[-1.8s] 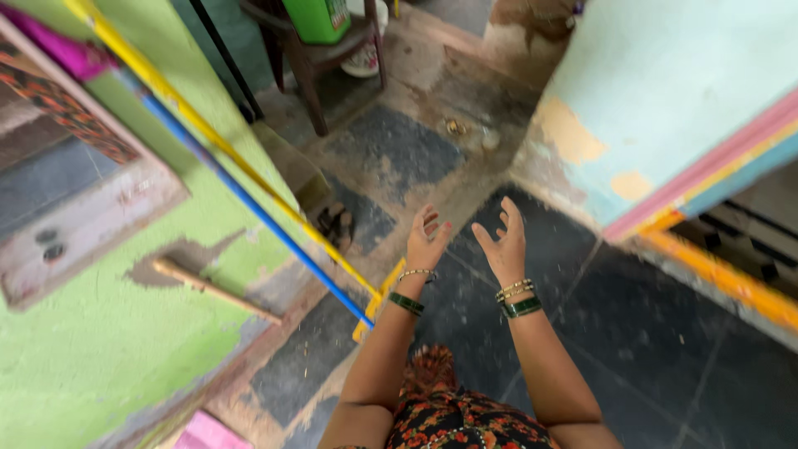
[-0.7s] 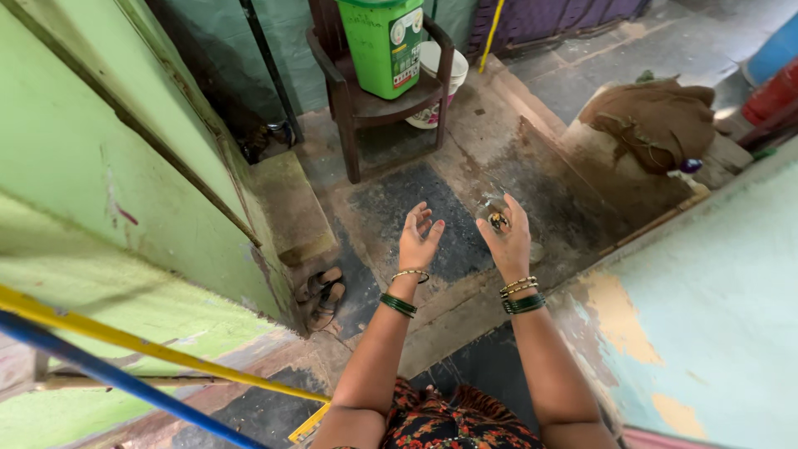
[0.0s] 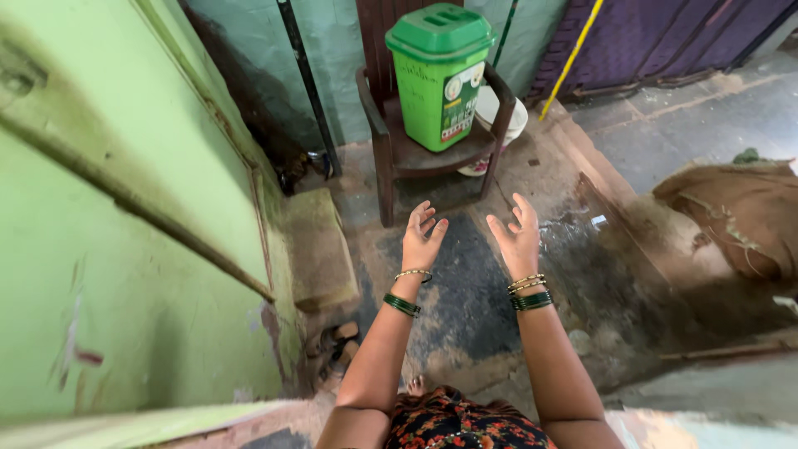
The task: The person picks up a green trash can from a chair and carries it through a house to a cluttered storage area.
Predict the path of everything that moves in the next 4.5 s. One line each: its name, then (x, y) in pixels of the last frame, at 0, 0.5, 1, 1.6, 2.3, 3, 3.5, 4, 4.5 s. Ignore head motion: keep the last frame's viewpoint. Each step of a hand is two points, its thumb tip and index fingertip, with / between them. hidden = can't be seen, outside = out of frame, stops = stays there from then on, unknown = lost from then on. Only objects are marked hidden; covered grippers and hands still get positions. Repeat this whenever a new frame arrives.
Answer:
green lidded trash can: (439, 75) (439, 75) (439, 75) (439, 75) (439, 75) (441, 89) (451, 93) (457, 100) (457, 103)
left hand: (446, 222)/(426, 204) (438, 160)/(421, 147) (451, 106)/(435, 99) (439, 51)/(425, 36) (439, 37)/(438, 28) (437, 42)/(435, 29) (464, 52)/(458, 35) (454, 42)/(434, 27) (447, 52)/(424, 43)
right hand: (490, 218)/(518, 196) (472, 155)/(497, 135) (471, 93)/(488, 74) (451, 33)/(468, 10) (446, 30)/(452, 21) (442, 38)/(446, 23) (460, 43)/(467, 33) (476, 40)/(477, 33) (483, 35)/(483, 19)

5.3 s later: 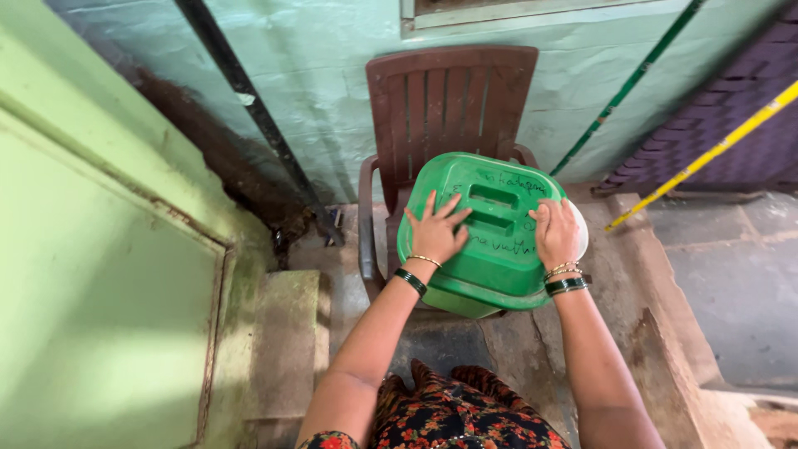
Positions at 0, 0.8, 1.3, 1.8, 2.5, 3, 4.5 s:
left hand: (464, 230)/(468, 211) (489, 238)/(477, 232) (475, 219)/(473, 222) (455, 211)/(454, 195) (454, 223)/(410, 198) (462, 232)/(464, 219) (447, 271)/(474, 247)
right hand: (541, 203)/(541, 201) (537, 234)/(529, 234) (509, 239)/(528, 227) (524, 243)/(549, 239) (523, 248)/(561, 242) (531, 248)/(567, 254) (488, 280)/(489, 251)

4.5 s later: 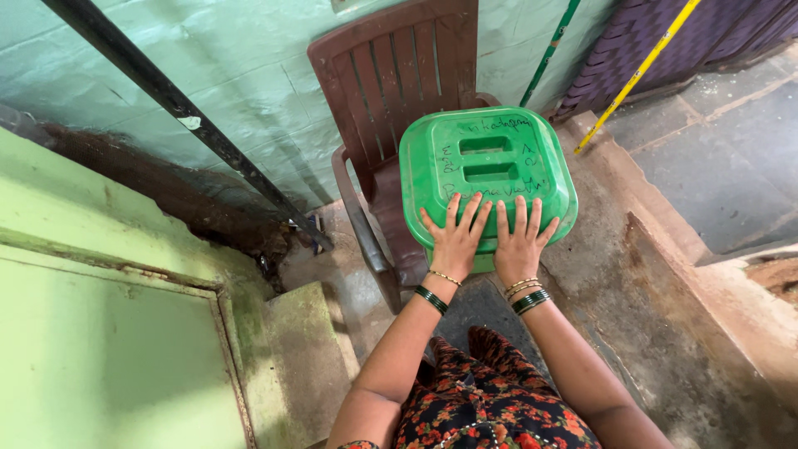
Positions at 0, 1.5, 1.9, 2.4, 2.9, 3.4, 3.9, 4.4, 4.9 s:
left hand: (466, 236)/(488, 203) (506, 232)/(478, 184) (472, 186)/(469, 184) (475, 191)/(434, 169) (504, 248)/(489, 200) (460, 242)/(489, 199) (472, 251)/(489, 201) (472, 246)/(489, 198) (492, 235)/(471, 216)
right hand: (507, 231)/(502, 203) (500, 178)/(510, 149) (521, 162)/(529, 155) (527, 174)/(561, 162) (513, 203)/(532, 179) (500, 250)/(497, 206) (495, 250)/(497, 206) (498, 247)/(534, 220) (507, 231)/(504, 230)

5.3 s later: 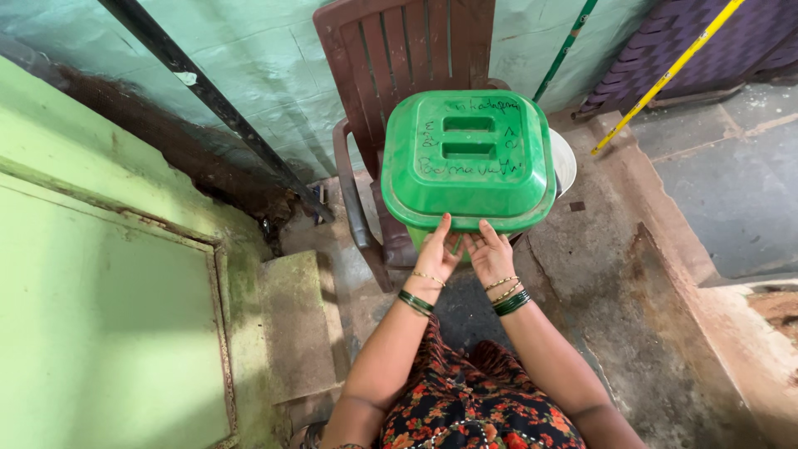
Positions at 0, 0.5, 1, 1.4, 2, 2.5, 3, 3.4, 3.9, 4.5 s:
green lidded trash can: (469, 171) (469, 174) (476, 184) (469, 204) (478, 210) (478, 237) (468, 289) (470, 308) (472, 287) (476, 287)
left hand: (445, 217)/(451, 218) (441, 218)/(433, 213) (442, 226)/(438, 224) (434, 250)/(435, 252) (444, 270)/(445, 267) (430, 298)/(433, 295) (393, 349)/(397, 334) (411, 361)/(404, 348) (433, 355)/(411, 345) (441, 351)/(423, 343)
right hand: (485, 223)/(485, 219) (496, 214)/(499, 210) (513, 227)/(508, 223) (513, 249)/(506, 247) (528, 270)/(517, 263) (532, 303)/(521, 295) (533, 354)/(527, 342) (537, 362)/(527, 348) (537, 333)/(529, 319) (541, 332)/(533, 319)

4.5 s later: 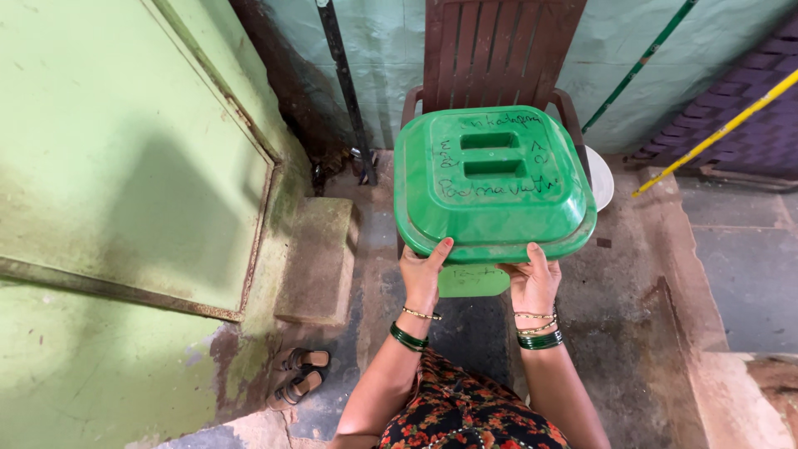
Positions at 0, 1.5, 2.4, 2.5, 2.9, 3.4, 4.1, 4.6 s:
green lidded trash can: (493, 196) (427, 223) (297, 319) (281, 339) (230, 420) outside outside outside
left hand: (448, 240)/(435, 236) (404, 286)/(397, 285) (302, 402)/(292, 396) (292, 421)/(284, 417) outside outside outside outside
right hand: (533, 244)/(530, 236) (484, 253)/(478, 243) (368, 322)/(362, 315) (354, 337)/(347, 330) (307, 395)/(298, 385) (263, 423)/(257, 422) outside outside

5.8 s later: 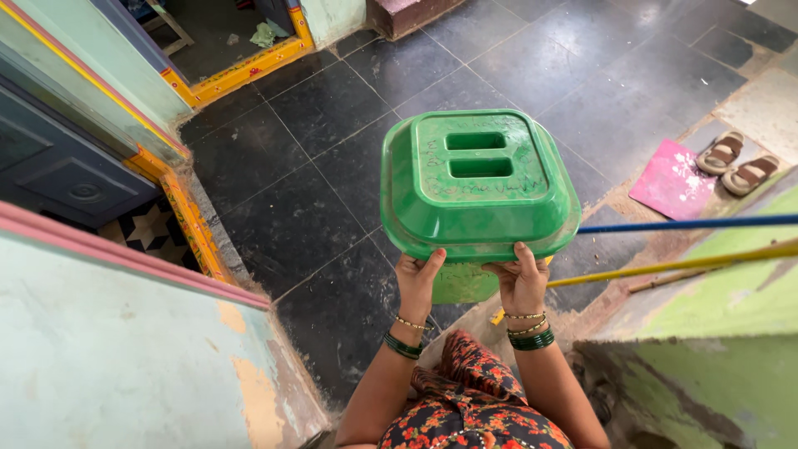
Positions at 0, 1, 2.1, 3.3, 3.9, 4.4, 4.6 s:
green lidded trash can: (479, 198) (468, 82) outside outside outside outside outside
left hand: (440, 251)/(434, 254) (427, 146)/(429, 146) (410, 45)/(414, 45) outside outside outside outside
right hand: (520, 247)/(517, 243) (509, 120)/(505, 116) (477, 28)/(475, 22) outside outside outside outside

